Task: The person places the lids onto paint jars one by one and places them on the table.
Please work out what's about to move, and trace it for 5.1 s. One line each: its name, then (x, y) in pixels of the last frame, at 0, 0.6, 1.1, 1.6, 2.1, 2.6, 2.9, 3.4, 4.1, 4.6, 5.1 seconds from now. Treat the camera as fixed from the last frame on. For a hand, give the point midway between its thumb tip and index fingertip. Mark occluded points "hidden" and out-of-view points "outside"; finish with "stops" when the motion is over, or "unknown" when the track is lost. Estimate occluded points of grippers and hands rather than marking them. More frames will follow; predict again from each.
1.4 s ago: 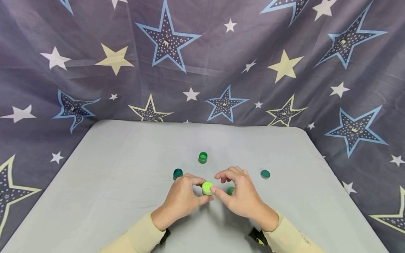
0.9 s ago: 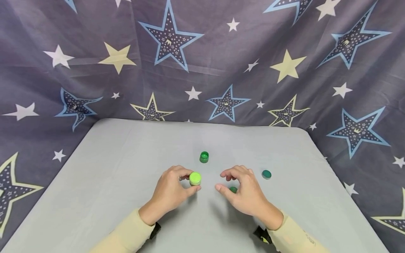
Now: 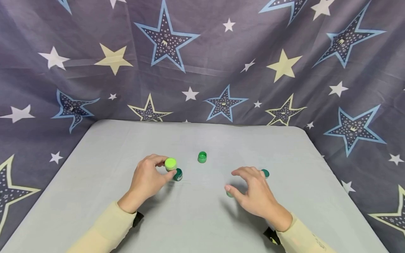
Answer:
lime green capped paint jar: (170, 164) (162, 160) (159, 160) stops
left hand: (169, 166) (159, 160) (157, 160) (154, 163) (153, 160) (153, 162) (161, 168) (168, 171) (173, 174) (174, 176) (176, 177)
right hand: (223, 180) (229, 182) (232, 184) (233, 186) (234, 186) (235, 185) (236, 184) (238, 181) (240, 180) (243, 178) (248, 172)

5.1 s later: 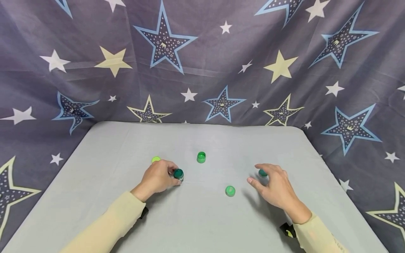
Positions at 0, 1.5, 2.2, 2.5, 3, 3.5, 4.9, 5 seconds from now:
dark teal paint jar: (178, 175) (189, 182) (190, 183) (192, 183) (194, 184) (197, 185) (205, 188) (206, 188)
dark teal jar lid: (263, 173) (263, 172) (263, 172) (260, 171) (254, 171) (248, 173) (229, 180) (228, 180)
left hand: (175, 177) (186, 185) (188, 186) (189, 186) (191, 187) (194, 188) (201, 190) (202, 191)
right hand: (246, 172) (256, 171) (255, 171) (253, 170) (247, 171) (241, 173) (222, 180) (221, 181)

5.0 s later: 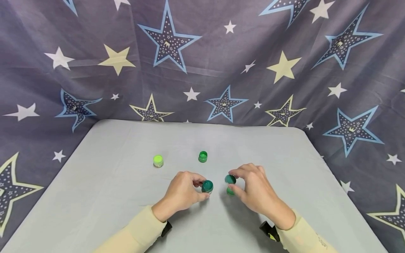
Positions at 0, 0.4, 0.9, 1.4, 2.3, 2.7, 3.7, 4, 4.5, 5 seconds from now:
dark teal jar lid: (230, 179) (226, 181) (221, 184) (216, 186) stops
right hand: (223, 180) (219, 181) (213, 184) (209, 186) (206, 189) stops

